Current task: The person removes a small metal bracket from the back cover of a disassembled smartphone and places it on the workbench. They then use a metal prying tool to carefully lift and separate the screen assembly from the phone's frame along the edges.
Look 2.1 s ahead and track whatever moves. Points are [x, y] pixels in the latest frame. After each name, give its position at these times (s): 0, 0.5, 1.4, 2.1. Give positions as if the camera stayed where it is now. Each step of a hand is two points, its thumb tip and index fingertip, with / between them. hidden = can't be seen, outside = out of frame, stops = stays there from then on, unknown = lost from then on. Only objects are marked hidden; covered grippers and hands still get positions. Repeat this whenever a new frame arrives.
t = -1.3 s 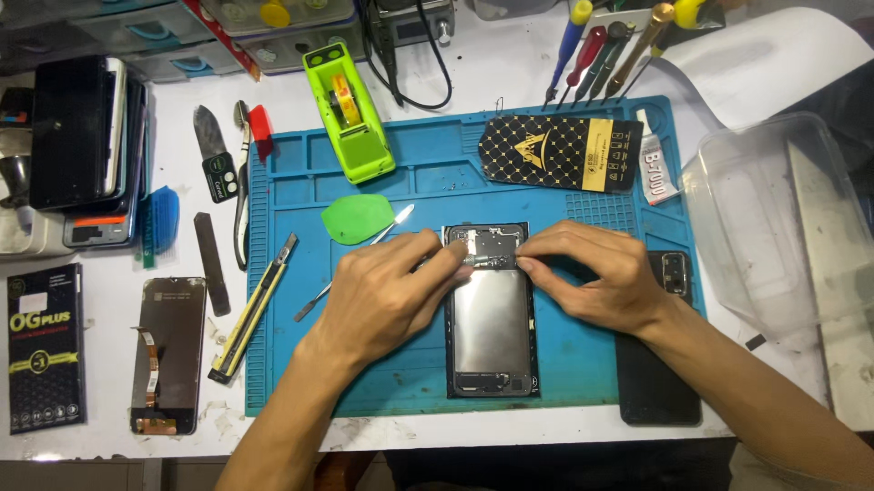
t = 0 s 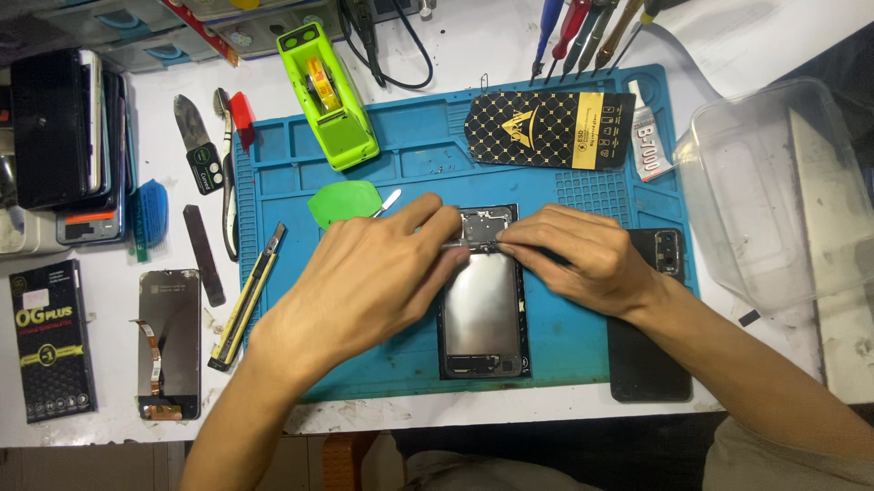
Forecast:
small metal bracket: [482, 247] [485, 244] [493, 243] [501, 235]
left hand: [465, 253]/[437, 244] [433, 243]/[438, 255] [441, 246]/[460, 247] [497, 237]/[453, 243]
right hand: [502, 251]/[500, 241] [489, 269]/[484, 232] [494, 251]/[503, 243] [498, 242]/[503, 234]

